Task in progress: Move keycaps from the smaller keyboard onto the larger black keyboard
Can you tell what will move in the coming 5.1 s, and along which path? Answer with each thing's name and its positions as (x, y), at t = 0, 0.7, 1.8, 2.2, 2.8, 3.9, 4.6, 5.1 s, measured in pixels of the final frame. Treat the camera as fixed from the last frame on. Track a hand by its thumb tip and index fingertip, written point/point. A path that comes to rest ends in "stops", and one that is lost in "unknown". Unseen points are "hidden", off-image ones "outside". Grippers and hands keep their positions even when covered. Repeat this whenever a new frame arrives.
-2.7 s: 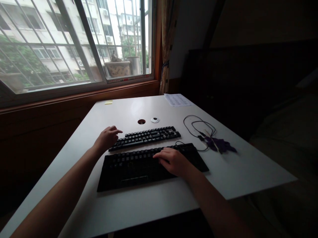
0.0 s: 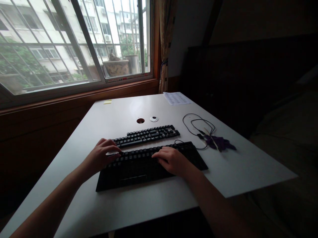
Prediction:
black keycap: (122, 153) (123, 164) hidden hidden hidden hidden hidden hidden
left hand: (120, 155)/(120, 153) (123, 165)/(125, 163) (122, 161)/(124, 154) (122, 161)/(125, 154) (122, 160)/(126, 154) (118, 163)/(122, 161) (120, 169)/(125, 163) (120, 169)/(125, 164)

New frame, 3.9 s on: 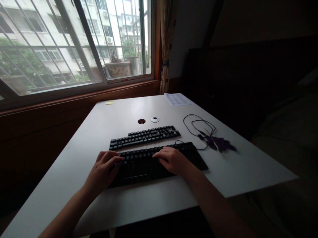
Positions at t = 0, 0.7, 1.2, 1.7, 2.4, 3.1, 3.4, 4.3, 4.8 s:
left hand: (119, 163)/(123, 160) (121, 168)/(127, 163) (121, 168)/(126, 164) (104, 155)/(107, 154) (106, 156)/(108, 156) (106, 156)/(108, 157) (107, 156)/(108, 157) (98, 145)/(99, 142) (100, 145)/(100, 139)
right hand: (160, 158)/(153, 158) (160, 159)/(154, 159) (160, 158)/(153, 158) (139, 170)/(133, 165) (131, 173)/(126, 164) (131, 173)/(126, 165) (132, 172)/(126, 165) (138, 150)/(131, 144) (138, 135)/(130, 133)

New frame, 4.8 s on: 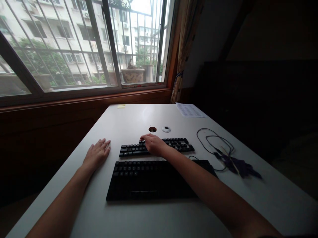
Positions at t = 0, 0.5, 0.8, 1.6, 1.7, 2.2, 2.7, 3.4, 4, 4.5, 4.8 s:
black keycap: (140, 141) (140, 141) (139, 141) (138, 141) (138, 141) (137, 141) (136, 140) (140, 170) (141, 172) (140, 175) (140, 175)
right hand: (148, 143)/(140, 140) (146, 143)/(140, 140) (145, 143)/(138, 140) (139, 140)/(136, 139) (139, 141)/(136, 140) (138, 140)/(135, 139) (136, 141)/(134, 138) (143, 174)/(140, 169) (143, 175)/(141, 171) (141, 175)/(141, 176) (142, 176)/(141, 178)

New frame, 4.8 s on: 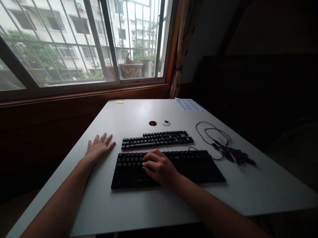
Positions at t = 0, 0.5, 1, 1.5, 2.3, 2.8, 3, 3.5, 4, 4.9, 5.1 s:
right hand: (144, 167)/(143, 169) (144, 167)/(146, 170) (146, 165)/(142, 163) (148, 166)/(144, 167) (147, 166)/(143, 166) (148, 166)/(144, 166) (147, 165)/(144, 166) (143, 169)/(138, 164) (145, 167)/(140, 165) (155, 147)/(147, 144) (152, 138)/(147, 132)

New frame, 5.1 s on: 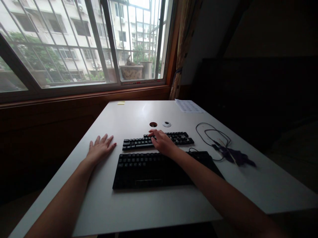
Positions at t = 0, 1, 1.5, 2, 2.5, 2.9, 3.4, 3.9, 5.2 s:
black keycap: (145, 136) (145, 136) (142, 135) (140, 139) (150, 163) stops
right hand: (153, 139)/(148, 133) (146, 134)/(143, 130) (144, 134)/(140, 132) (143, 139)/(143, 133) (153, 164)/(152, 159) (153, 166)/(151, 161) (151, 166)/(149, 163) (150, 167)/(148, 167) (153, 169)/(147, 168)

